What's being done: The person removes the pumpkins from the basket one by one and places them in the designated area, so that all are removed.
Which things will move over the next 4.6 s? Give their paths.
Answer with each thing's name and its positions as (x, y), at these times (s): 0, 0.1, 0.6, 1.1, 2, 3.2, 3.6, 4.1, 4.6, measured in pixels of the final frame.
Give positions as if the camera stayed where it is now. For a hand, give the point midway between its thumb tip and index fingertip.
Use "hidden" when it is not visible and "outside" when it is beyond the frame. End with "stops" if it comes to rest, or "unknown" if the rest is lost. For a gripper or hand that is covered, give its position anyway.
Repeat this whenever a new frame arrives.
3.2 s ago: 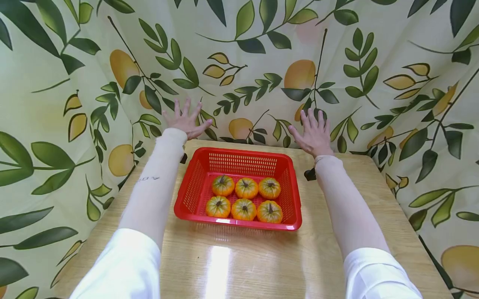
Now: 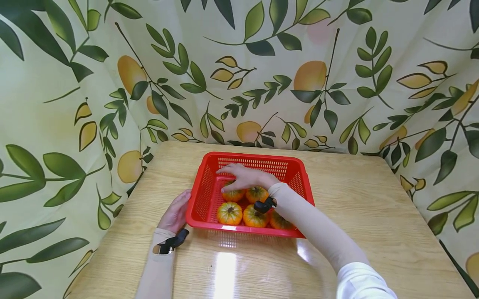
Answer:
small orange pumpkin: (233, 192) (233, 192) (233, 192) (231, 191) (233, 189) (242, 180) (247, 175) (257, 169) (266, 164)
right hand: (221, 184) (221, 185) (222, 191) (224, 194) (225, 191) (235, 181) (241, 176) (251, 168) (262, 161)

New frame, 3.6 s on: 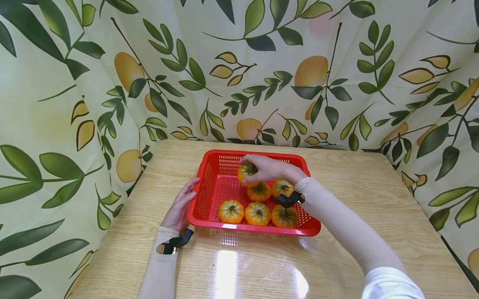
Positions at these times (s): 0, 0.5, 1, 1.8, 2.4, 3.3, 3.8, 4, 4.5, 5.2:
small orange pumpkin: (249, 174) (258, 167) (267, 162) (284, 159) (301, 155) (317, 157) (323, 161) (324, 162) (324, 166) (323, 171)
right hand: (242, 175) (252, 167) (263, 159) (280, 156) (299, 150) (317, 152) (322, 156) (323, 157) (323, 160) (322, 166)

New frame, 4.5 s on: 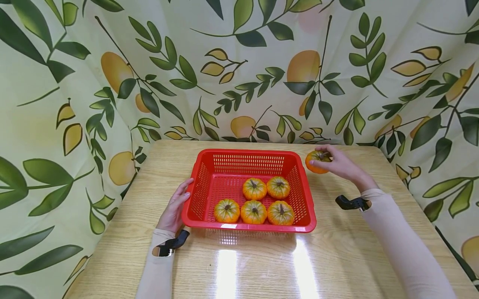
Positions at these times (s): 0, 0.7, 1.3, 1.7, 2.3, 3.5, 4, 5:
small orange pumpkin: (318, 162) (317, 168) (316, 172) (315, 174) (316, 177) stops
right hand: (318, 156) (316, 162) (314, 166) (313, 169) (313, 172) (315, 172) (315, 172) (317, 168)

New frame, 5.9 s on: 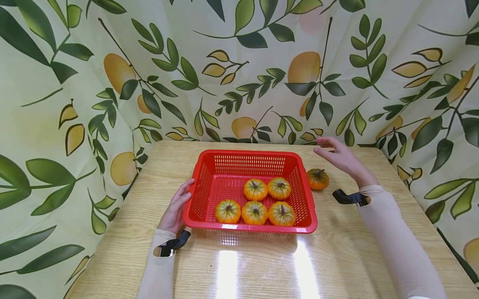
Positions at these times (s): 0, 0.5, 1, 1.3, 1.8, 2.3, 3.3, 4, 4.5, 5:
right hand: (319, 146) (302, 140) (279, 143) (268, 147) (254, 152) (247, 160) (243, 176) (242, 185) (244, 188) (245, 190)

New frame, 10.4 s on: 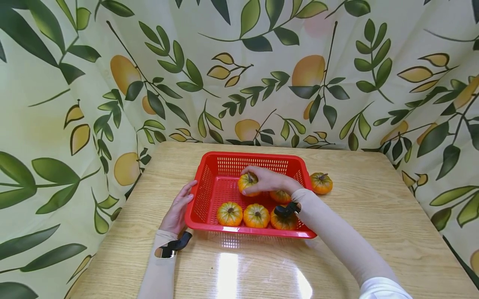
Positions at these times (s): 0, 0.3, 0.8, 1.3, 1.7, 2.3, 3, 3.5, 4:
small orange pumpkin: (249, 184) (248, 180) (248, 177) (252, 174) (256, 171) (267, 167) (280, 161) (291, 158) (300, 156)
right hand: (244, 185) (243, 181) (243, 178) (247, 174) (251, 171) (261, 166) (276, 159) (287, 154) (296, 152)

